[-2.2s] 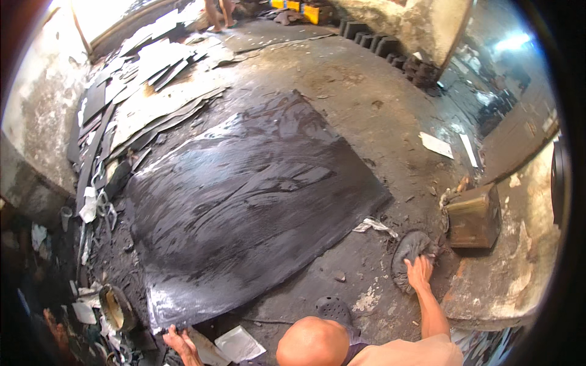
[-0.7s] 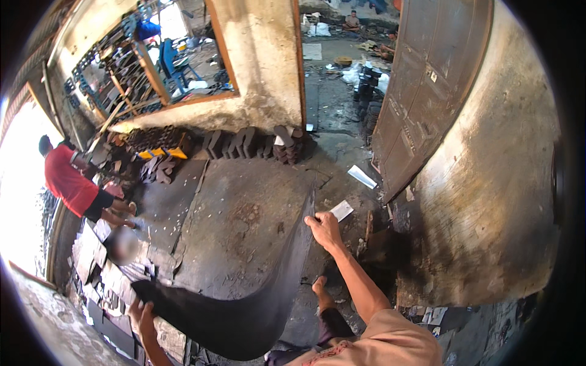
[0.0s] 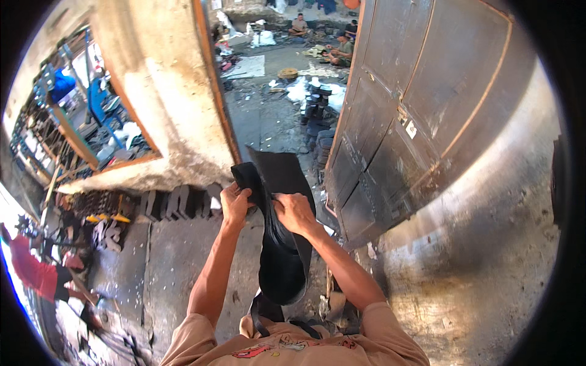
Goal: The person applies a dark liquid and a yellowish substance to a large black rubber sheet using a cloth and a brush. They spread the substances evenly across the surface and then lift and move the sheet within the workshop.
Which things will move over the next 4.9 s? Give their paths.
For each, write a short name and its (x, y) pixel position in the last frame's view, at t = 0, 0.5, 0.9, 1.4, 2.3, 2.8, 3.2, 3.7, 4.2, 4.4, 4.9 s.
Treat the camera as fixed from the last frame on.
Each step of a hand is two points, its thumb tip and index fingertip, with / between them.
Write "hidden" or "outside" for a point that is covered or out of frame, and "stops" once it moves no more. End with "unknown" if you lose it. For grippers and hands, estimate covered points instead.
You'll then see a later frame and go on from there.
large black rubber sheet: (282, 261) (284, 194) (253, 136) (243, 82) (304, 54) (345, 66) (384, 59) (402, 76) (431, 82) (439, 85) (440, 85)
left hand: (249, 189)/(250, 182) (266, 110)/(266, 108) (238, 70)/(236, 69) (227, 41)/(226, 41) (304, 7)/(306, 7) (352, 21)/(354, 21) (379, 16)/(381, 16) (410, 41)/(411, 42) (433, 45)/(434, 46) (436, 47)/(437, 48) (438, 50)/(439, 50)
right hand: (274, 203)/(277, 204) (277, 118)/(277, 117) (253, 77)/(253, 78) (268, 45)/(269, 49) (333, 20)/(334, 22) (371, 35)/(372, 37) (400, 27)/(405, 28) (429, 57)/(429, 59) (451, 60)/(453, 62) (458, 63)/(460, 65) (465, 72)/(467, 74)

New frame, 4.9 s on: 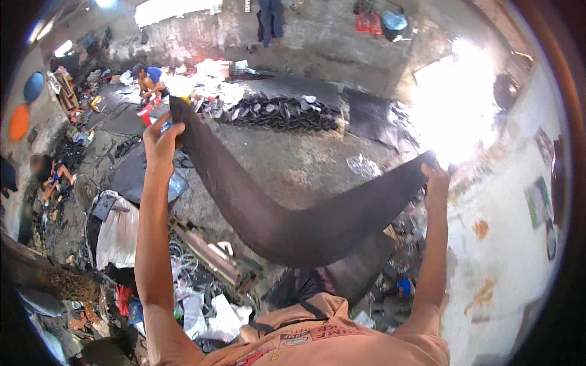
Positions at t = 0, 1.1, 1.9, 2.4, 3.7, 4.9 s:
large black rubber sheet: (298, 238) (267, 158) (257, 176) (246, 176) stops
yellowish plastic glue tub: hidden hidden hidden hidden (223, 115) (211, 147)
black rubber scrap lid: hidden hidden hidden hidden (213, 108) (205, 143)
paintbrush with yellow-tipped handle: hidden hidden hidden hidden (208, 116) (204, 162)
left hand: (180, 123)/(179, 110) (211, 153)/(204, 155) (197, 192)/(190, 195) (186, 221)/(185, 224) (216, 133)/(210, 131) (211, 155)/(210, 153)
right hand: (423, 165)/(425, 160) (315, 165)/(324, 168) (308, 212)/(309, 215) (299, 195)/(299, 195) (227, 101)/(228, 104) (213, 130)/(212, 134)

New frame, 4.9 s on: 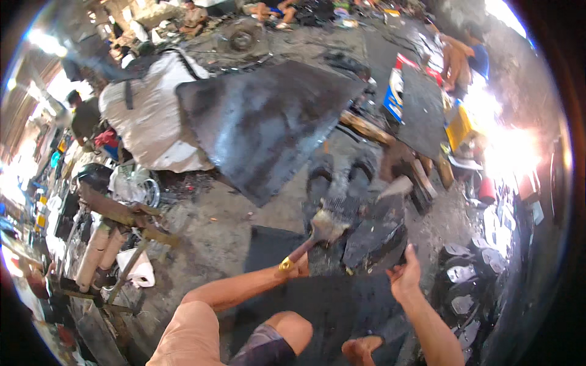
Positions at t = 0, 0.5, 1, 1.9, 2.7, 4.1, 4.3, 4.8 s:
yellowish plastic glue tub: (353, 256) (275, 284) (283, 277) (287, 287) (318, 272) (290, 292) stops
black rubber scrap lid: (362, 233) (274, 268) (282, 258) (286, 271) (315, 246) (211, 257) (192, 254) (186, 280)
paintbrush with yellow-tipped handle: (311, 238) (248, 274) (255, 261) (268, 283) (284, 244) (217, 295) (201, 298) (193, 310)
dark flat glue scraper: (389, 233) (312, 261) (319, 258) (331, 259) (349, 234) (252, 221) (248, 198) (401, 248)
left hand: (330, 258)/(341, 248) (271, 286)/(277, 278) (282, 284)/(286, 274) (277, 284)/(276, 268) (303, 281)/(308, 245) (210, 247)/(213, 226) (187, 253)/(189, 234) (169, 285)/(165, 275)
right hand: (414, 245)/(404, 241) (336, 280)/(346, 271) (331, 308)/(336, 293) (345, 263)/(347, 260) (363, 235)/(361, 238) (245, 229)/(265, 219) (237, 223)/(255, 212) (398, 266)/(399, 266)

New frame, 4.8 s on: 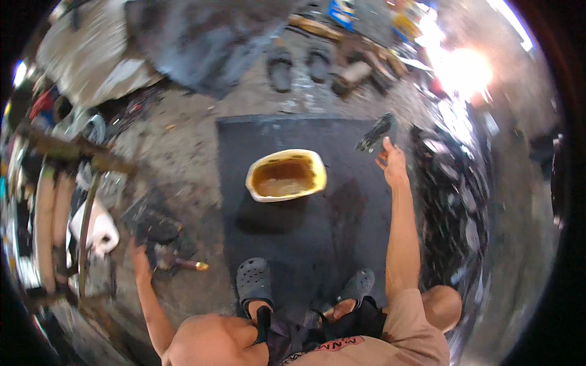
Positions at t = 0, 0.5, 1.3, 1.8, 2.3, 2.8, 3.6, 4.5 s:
yellowish plastic glue tub: (286, 176) (291, 178) (310, 176) (354, 182) (390, 166) (398, 163) (404, 164) (178, 151)
black rubber scrap lid: (157, 229) (169, 222) hidden hidden hidden hidden hidden hidden
paintbrush with yellow-tipped handle: (177, 261) (154, 256) stops
dark flat glue scraper: (376, 133) (349, 234) (405, 249) (388, 251) (385, 251) (401, 230) (426, 190) (358, 184)
left hand: (141, 242)/(133, 233) (246, 190)/(253, 191) (270, 180)/(274, 174) (316, 178)/(321, 165) (373, 165)/(353, 130) (382, 163)/(364, 120) (384, 153)/(372, 145) (154, 169)/(156, 164)
right hand: (385, 139)/(383, 143) (361, 233)/(366, 231) (409, 256)/(406, 253) (393, 256)/(390, 254) (392, 254)/(387, 253) (406, 234)/(408, 228) (418, 194)/(428, 191) (368, 194)/(364, 186)

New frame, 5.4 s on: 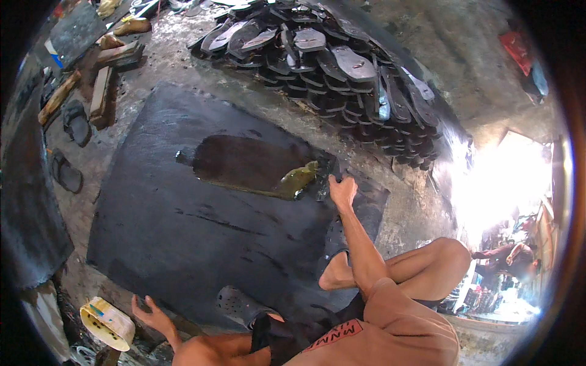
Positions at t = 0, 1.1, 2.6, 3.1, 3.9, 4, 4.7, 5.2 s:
dark flat glue scraper: (328, 178) (166, 81) (342, 178) (198, 112) (117, 186) (111, 203) (96, 254) (126, 249)
right hand: (332, 174)/(340, 176) (167, 81)/(177, 73) (340, 180)/(352, 180) (199, 112)/(212, 109) (119, 185)/(122, 171) (114, 203)/(118, 190) (98, 251)/(94, 250) (124, 235)/(120, 245)

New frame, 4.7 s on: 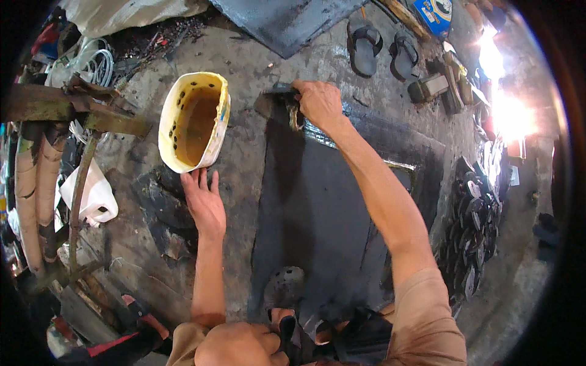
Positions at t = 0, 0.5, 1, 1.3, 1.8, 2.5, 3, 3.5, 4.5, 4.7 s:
yellowish plastic glue tub: (194, 122) (188, 125) (195, 221) (185, 320) (181, 326) (178, 321) (178, 325) stops
dark flat glue scraper: (291, 99) (313, 146) (413, 195) (422, 216) (319, 134) (277, 181) (393, 235) (412, 235) (268, 239) (341, 238)
left hand: (184, 177)/(189, 161) (178, 161)/(179, 149) (182, 273)/(179, 239) (183, 350)/(175, 325) (191, 345)/(187, 329) (184, 346)/(186, 326) (180, 345)/(182, 325) (188, 342)/(187, 326) (201, 337)/(194, 325) (203, 348)/(198, 339)
right hand: (298, 103)/(296, 96) (328, 142)/(315, 137) (419, 211)/(420, 199) (421, 219)/(423, 218) (326, 139)/(334, 133) (284, 179)/(270, 179) (407, 235)/(400, 229) (409, 234)/(414, 235) (284, 236)/(271, 236) (351, 233)/(339, 233)

